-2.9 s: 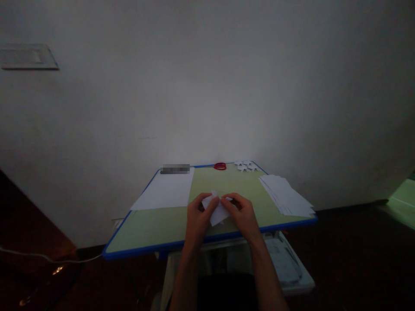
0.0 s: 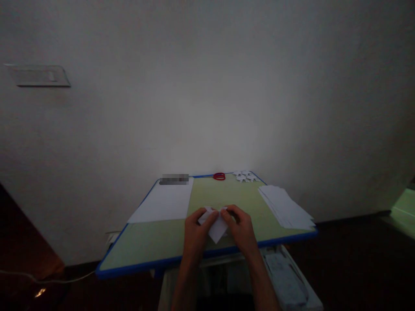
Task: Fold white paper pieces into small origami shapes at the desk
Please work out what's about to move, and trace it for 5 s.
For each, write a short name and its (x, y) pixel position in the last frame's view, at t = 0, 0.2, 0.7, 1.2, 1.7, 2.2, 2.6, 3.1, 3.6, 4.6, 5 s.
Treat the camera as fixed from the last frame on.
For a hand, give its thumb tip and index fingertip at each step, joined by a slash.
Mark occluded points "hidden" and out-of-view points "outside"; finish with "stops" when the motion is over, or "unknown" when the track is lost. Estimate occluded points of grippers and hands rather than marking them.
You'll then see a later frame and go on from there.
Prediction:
folded white origami paper: (217, 225) (217, 227) (217, 225) (218, 229) (218, 225) (220, 215) (217, 213) (216, 210) (216, 207) (218, 209) (219, 210)
left hand: (219, 212)/(217, 215) (219, 215)/(218, 218) (217, 213)/(216, 213) (213, 214)/(213, 218) (220, 217)/(216, 216) (215, 215)/(202, 202) (211, 209)/(206, 199) (215, 213)/(212, 209) (217, 214)/(202, 200) (220, 216)/(219, 218) (219, 216)/(219, 218)
right hand: (222, 211)/(221, 215) (222, 215)/(221, 217) (223, 214)/(222, 216) (223, 216)/(222, 217) (224, 214)/(225, 216) (225, 212)/(225, 210) (224, 213)/(224, 209) (224, 221)/(218, 214) (219, 217)/(227, 196) (221, 215)/(220, 215) (221, 217)/(218, 215)

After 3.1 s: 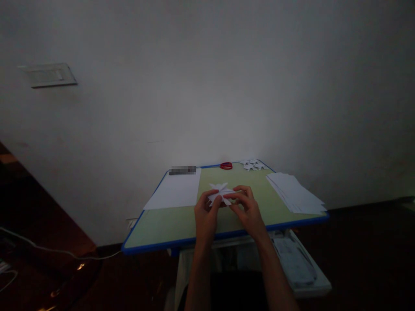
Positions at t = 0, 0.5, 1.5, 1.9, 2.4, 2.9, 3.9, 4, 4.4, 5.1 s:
left hand: (222, 196)/(219, 192) (224, 197)/(209, 185) (226, 199)/(226, 201) (226, 199)/(226, 201) (227, 200)/(226, 206) (230, 201)/(229, 204) (226, 198)/(225, 206) stops
right hand: (231, 203)/(225, 197) (226, 199)/(234, 180) (228, 198)/(227, 198) (227, 200)/(225, 198) (229, 198)/(228, 196) (230, 197)/(229, 197) (229, 197)/(228, 199) (228, 197)/(231, 198) (228, 196)/(231, 195) (229, 195)/(233, 193)

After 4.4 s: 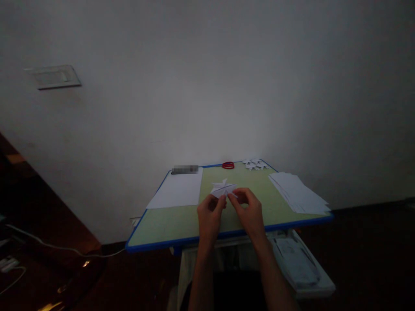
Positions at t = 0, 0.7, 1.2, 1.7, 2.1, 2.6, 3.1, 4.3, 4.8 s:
folded white origami paper: (224, 189) (225, 190) (229, 191) (228, 189) (228, 192) (227, 195) (228, 193) (230, 200) (230, 202)
right hand: (230, 195)/(233, 194) (231, 194)/(235, 192) (231, 197)/(235, 185) (229, 196)/(229, 195) (229, 199)/(227, 199) (231, 193)/(228, 197) (232, 197)/(233, 200) (230, 197)/(233, 201) (230, 198)/(229, 201)

